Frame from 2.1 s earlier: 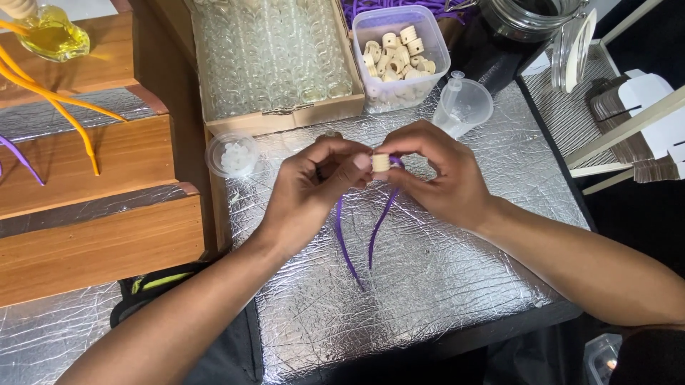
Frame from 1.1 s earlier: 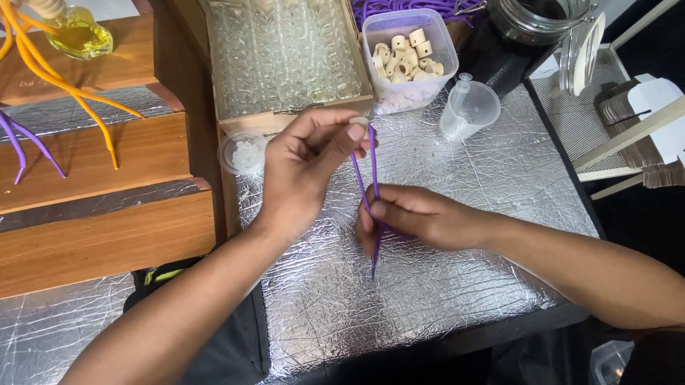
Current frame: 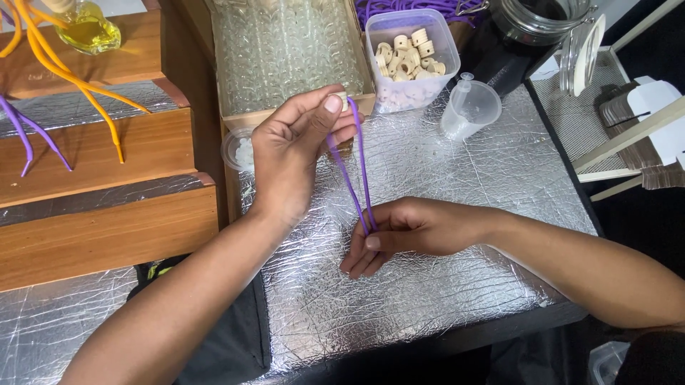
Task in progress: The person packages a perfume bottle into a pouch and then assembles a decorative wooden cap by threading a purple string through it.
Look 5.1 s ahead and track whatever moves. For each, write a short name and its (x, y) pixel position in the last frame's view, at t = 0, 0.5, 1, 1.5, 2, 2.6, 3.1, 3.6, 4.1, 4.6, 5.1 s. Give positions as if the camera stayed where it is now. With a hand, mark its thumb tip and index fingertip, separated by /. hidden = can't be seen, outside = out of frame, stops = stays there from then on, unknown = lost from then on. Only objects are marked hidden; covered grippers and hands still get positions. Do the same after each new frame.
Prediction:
wooden bottle cap: (339, 101) (374, 141) (355, 101) (351, 102) (392, 142) (383, 135) (354, 107) (350, 101) stops
purple string: (360, 137) (389, 159) (383, 132) (368, 135) (409, 159) (395, 153) (369, 139) (364, 135) stops
left hand: (337, 107)/(342, 92) (369, 150)/(374, 131) (356, 112)/(358, 96) (345, 108)/(349, 93) (382, 150)/(391, 132) (378, 148)/(380, 123) (352, 117)/(350, 97) (348, 109)/(345, 89) (346, 108)/(343, 89) stops
right hand: (366, 246)/(350, 259) (387, 173)/(388, 120) (363, 226)/(348, 220) (361, 233)/(365, 256) (437, 120)/(359, 161) (395, 176)/(380, 191) (370, 222)/(365, 236) (369, 247)/(356, 257) (369, 252)/(351, 257) (369, 252)/(352, 258) (364, 255)/(347, 264)

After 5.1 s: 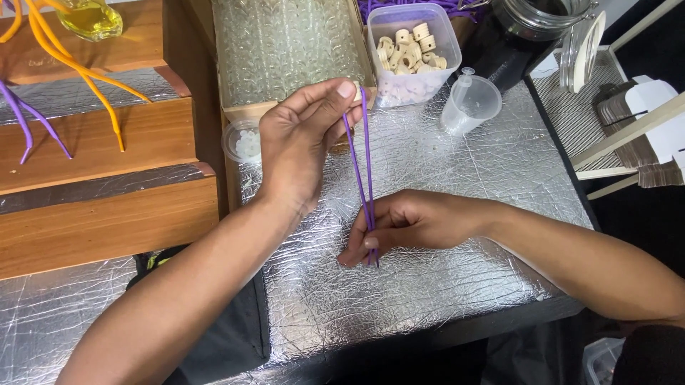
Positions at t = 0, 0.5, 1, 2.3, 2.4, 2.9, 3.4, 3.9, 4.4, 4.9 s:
wooden bottle cap: (354, 90) (354, 91) (372, 126) (397, 147) (397, 147) (399, 146) (399, 145) (391, 165) (392, 169) (401, 132)
purple string: (366, 128) (365, 126) (390, 115) (413, 145) (413, 146) (416, 144) (415, 143) (374, 169) (356, 202) (398, 162)
left hand: (349, 96)/(347, 80) (348, 93)/(349, 81) (372, 127)/(371, 114) (387, 157)/(389, 140) (387, 157)/(389, 140) (389, 157)/(392, 138) (388, 159)/(390, 140) (378, 148)/(396, 134) (394, 167)/(406, 171) (405, 200)/(425, 194)
right hand: (366, 246)/(350, 256) (366, 245)/(350, 254) (382, 171)/(398, 112) (404, 153)/(402, 133) (405, 154)/(403, 134) (407, 151)/(406, 132) (406, 152)/(405, 133) (392, 171)/(394, 147) (392, 180)/(377, 160) (401, 139)/(389, 127)

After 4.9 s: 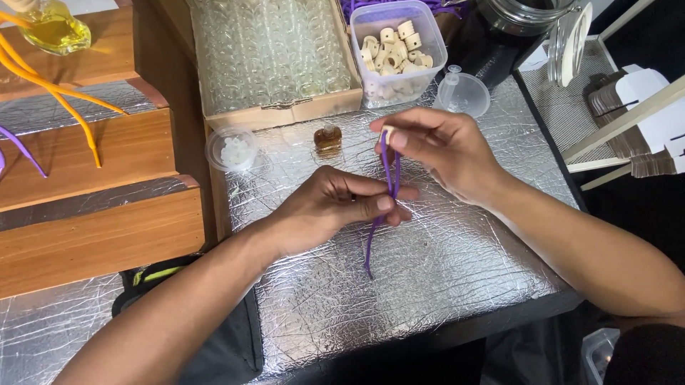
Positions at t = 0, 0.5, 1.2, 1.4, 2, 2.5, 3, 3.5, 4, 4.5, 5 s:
wooden bottle cap: (389, 135) (377, 128) (377, 128) (377, 128) (377, 127) (386, 120) (378, 131) (379, 127) (375, 135) (374, 142) (377, 147)
purple string: (386, 166) (382, 177) (382, 178) (382, 178) (381, 178) (357, 145) (403, 171) (399, 164) (394, 157) (396, 168) (395, 174)
small amber perfume bottle: (327, 138) (327, 138) (327, 138) (327, 138) (327, 138) (327, 138) (347, 139) (347, 161) (370, 165) stops
left hand: (394, 206)/(414, 198) (401, 260)/(409, 255) (394, 297)/(396, 286) (392, 300)/(392, 288) (387, 289)/(387, 280) (330, 150)/(334, 119) (358, 158)/(345, 144) (356, 175)/(344, 162) (374, 173)/(377, 156) (370, 169)/(377, 157) (353, 157)/(375, 154)
right hand: (389, 142)/(377, 130) (381, 133)/(372, 119) (381, 130)/(373, 118) (384, 125)/(374, 115) (379, 131)/(377, 118) (385, 128)/(383, 110) (375, 135)/(373, 118) (379, 132)/(378, 109) (383, 125)/(372, 116) (383, 138)/(372, 127) (384, 146)/(371, 127)

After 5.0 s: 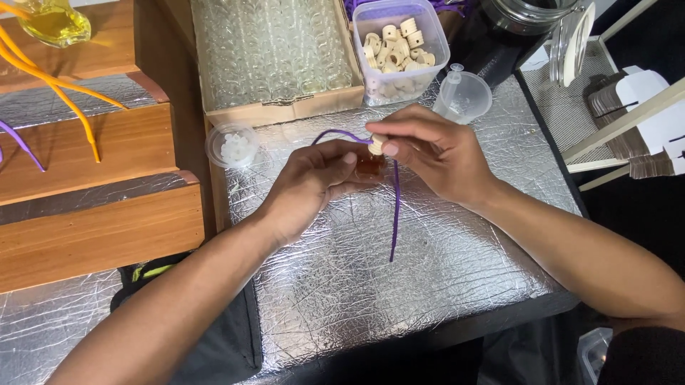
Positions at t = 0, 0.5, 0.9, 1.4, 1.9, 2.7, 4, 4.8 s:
left hand: (354, 154)/(376, 152) (363, 156)/(377, 147) (368, 160)/(379, 146) (375, 165)/(374, 153) (356, 150)/(378, 156) (361, 157)/(386, 159) (374, 167)/(369, 152) (377, 174)/(368, 145)

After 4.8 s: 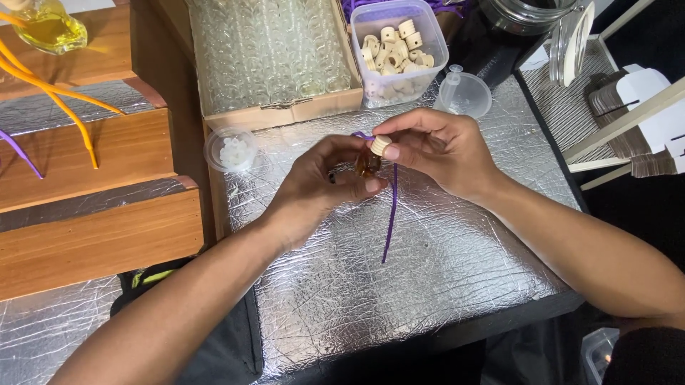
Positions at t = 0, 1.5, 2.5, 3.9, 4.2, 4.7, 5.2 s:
purple string: (395, 174) (396, 177) (396, 178) (400, 187) (397, 188) (396, 185) (369, 176)
left hand: (377, 177)/(368, 148) (365, 162)/(367, 150) (371, 166)/(369, 151) (382, 187)/(376, 163) (375, 176)/(375, 157) (356, 160)/(366, 136) (343, 151)/(358, 133)
right hand: (384, 150)/(378, 128) (388, 154)/(380, 131) (388, 155)/(378, 134) (381, 156)/(371, 146) (379, 156)/(369, 146) (383, 166)/(367, 130) (373, 163)/(374, 139)

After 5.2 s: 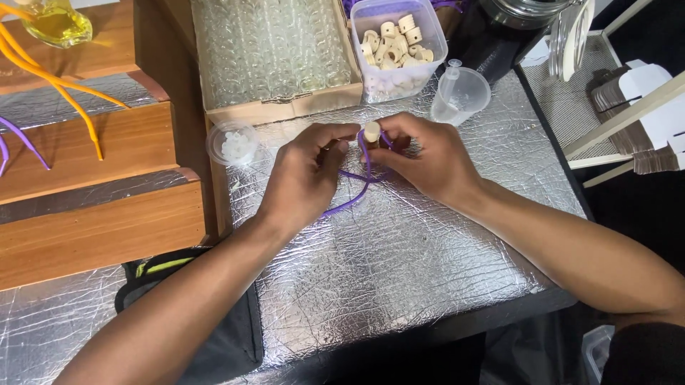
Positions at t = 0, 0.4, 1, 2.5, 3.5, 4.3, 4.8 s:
purple string: (367, 171) (382, 147) (367, 197) (369, 151) (376, 184) stops
left hand: (342, 146)/(356, 129) (347, 182)/(371, 186) (316, 208)/(347, 207) (370, 163)/(370, 155) (370, 172)/(377, 169) stops
right hand: (372, 158)/(373, 135) (368, 162)/(368, 121) (384, 200)/(384, 195) (374, 169)/(375, 167) (379, 159)/(375, 160) (388, 152)/(377, 151) (383, 157)/(378, 158)

